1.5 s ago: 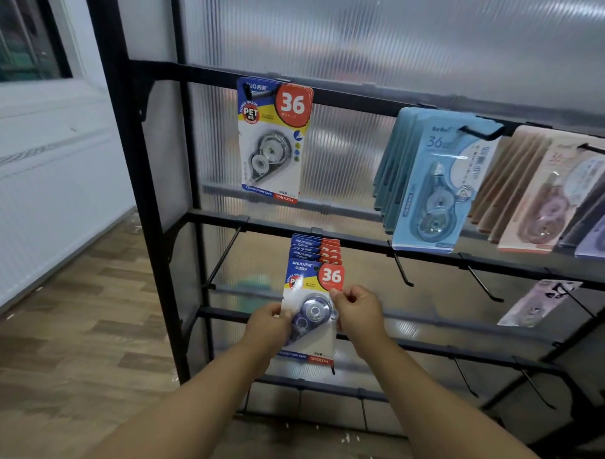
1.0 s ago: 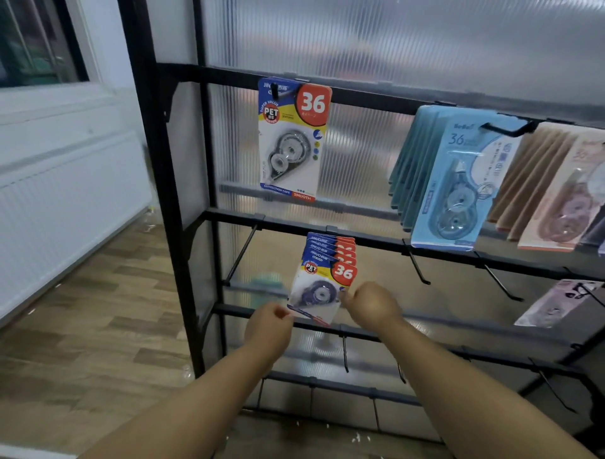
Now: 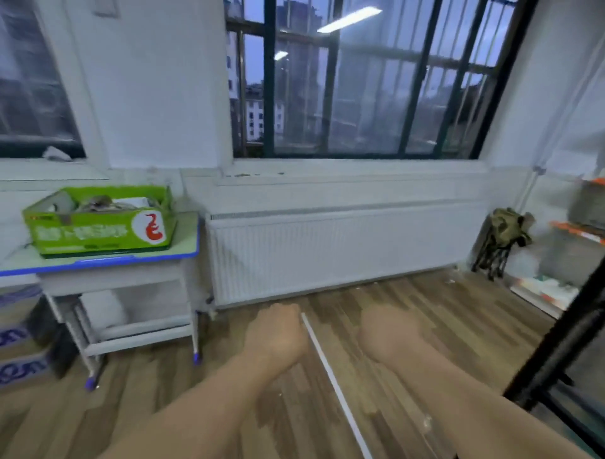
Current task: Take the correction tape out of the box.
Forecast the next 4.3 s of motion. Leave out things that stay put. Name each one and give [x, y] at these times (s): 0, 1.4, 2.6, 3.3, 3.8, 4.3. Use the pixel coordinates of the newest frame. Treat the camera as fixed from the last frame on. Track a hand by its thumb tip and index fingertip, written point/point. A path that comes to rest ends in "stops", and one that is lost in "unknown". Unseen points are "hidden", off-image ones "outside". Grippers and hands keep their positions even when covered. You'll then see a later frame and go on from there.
beige correction tape pack: hidden hidden [139, 201] [126, 198] [104, 195] [93, 196]
left hand: [301, 320]/[300, 325] [67, 198]/[66, 199] [120, 206]/[112, 208] [121, 193]/[120, 196] [89, 188]/[94, 194] [79, 191]/[84, 196]
right hand: [367, 326]/[362, 328] [125, 193]/[127, 196] [155, 191]/[161, 185] [137, 182]/[135, 182] [150, 206]/[147, 206] [138, 199]/[145, 199]

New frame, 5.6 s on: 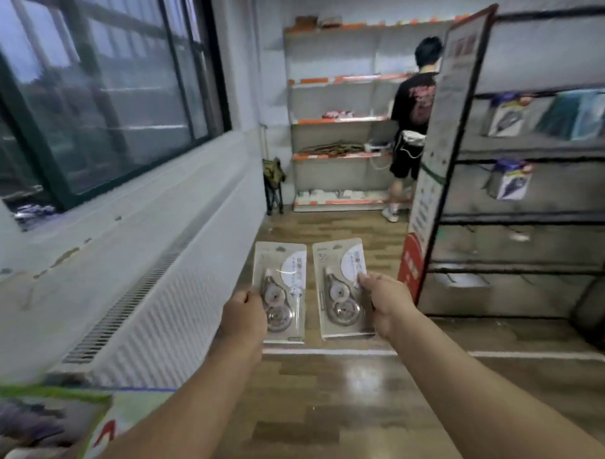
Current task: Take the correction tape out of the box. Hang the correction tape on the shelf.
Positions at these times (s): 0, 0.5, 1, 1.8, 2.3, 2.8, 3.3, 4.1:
beige correction tape pack: [280, 292] [567, 254] outside [598, 178] [597, 178] [592, 178] [601, 178] [593, 177]
beige correction tape pack: [342, 289] outside outside outside outside [601, 183] outside [584, 167]
left hand: [251, 292]/[265, 302] [535, 242]/[553, 253] [593, 209]/[604, 219] [582, 172]/[587, 176] [583, 173]/[587, 174] [578, 171]/[584, 175] [585, 172]/[593, 176] [594, 181]/[601, 182]
right hand: [356, 278]/[351, 281] outside outside outside outside outside outside [604, 165]/[604, 174]

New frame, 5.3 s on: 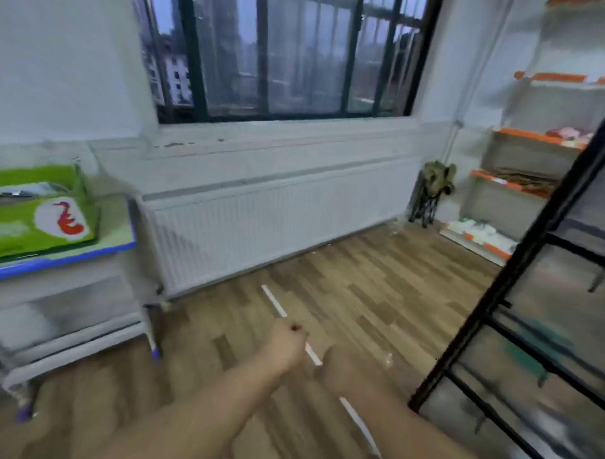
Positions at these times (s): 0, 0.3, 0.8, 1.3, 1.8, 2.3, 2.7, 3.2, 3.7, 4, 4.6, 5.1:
blue and white correction tape pack: hidden hidden hidden hidden hidden outside outside outside outside [41, 161] [220, 243] [489, 438]
blue and white correction tape pack: hidden hidden hidden [23, 199] [23, 199] [15, 198] [26, 204] [28, 186] [55, 163] [89, 176] [237, 294] outside
left hand: [304, 332]/[307, 344] [121, 312]/[130, 318] [7, 226]/[10, 234] outside outside outside outside outside outside [26, 176]/[31, 169] [205, 252]/[204, 247] [426, 414]/[437, 421]
right hand: [319, 366]/[323, 363] [172, 307]/[175, 312] [63, 210]/[65, 213] [10, 179]/[14, 183] [15, 194]/[36, 195] [15, 199]/[34, 195] [2, 201]/[31, 198] [21, 176]/[29, 171] [60, 163]/[52, 161] [93, 177]/[86, 175] [257, 317]/[245, 312] outside

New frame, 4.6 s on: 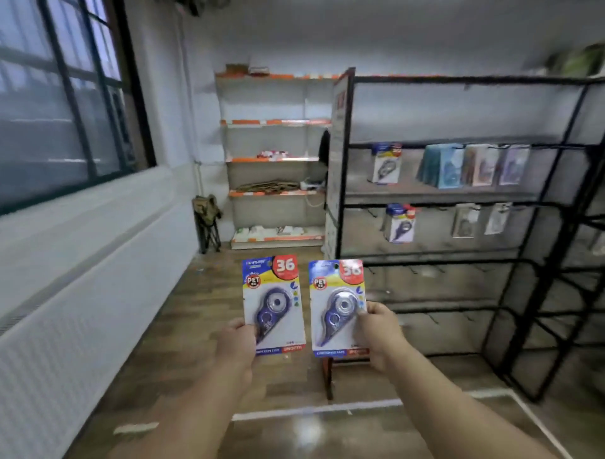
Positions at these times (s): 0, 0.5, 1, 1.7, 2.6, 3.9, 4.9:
blue and white correction tape pack: [273, 305] [437, 263] [432, 230] [394, 227] [395, 227] [410, 225] [410, 224]
blue and white correction tape pack: [338, 308] [485, 274] [464, 235] [414, 226] [412, 224] hidden hidden
left hand: [256, 329]/[263, 320] [420, 279]/[427, 274] [417, 240]/[424, 237] [391, 236]/[393, 235] [388, 233]/[392, 233] [404, 233]/[408, 231] [403, 240]/[407, 239]
right hand: [354, 310]/[350, 312] [494, 282]/[493, 281] [470, 241]/[471, 242] [423, 228]/[421, 227] [418, 226]/[417, 228] [412, 216]/[413, 221] [415, 219]/[425, 228]

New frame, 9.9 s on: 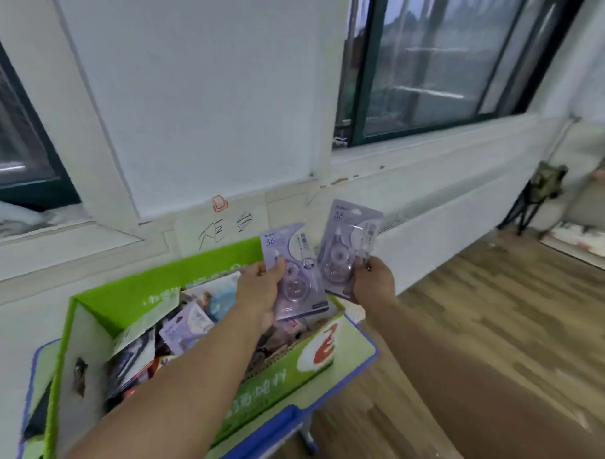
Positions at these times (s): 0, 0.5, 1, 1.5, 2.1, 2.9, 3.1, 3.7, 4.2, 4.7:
purple correction tape pack: [294, 273] outside hidden hidden hidden hidden hidden hidden hidden hidden
purple correction tape pack: [348, 250] outside hidden hidden hidden hidden hidden hidden hidden hidden
left hand: [287, 257]/[283, 269] outside unknown
right hand: [358, 259]/[354, 271] outside unknown

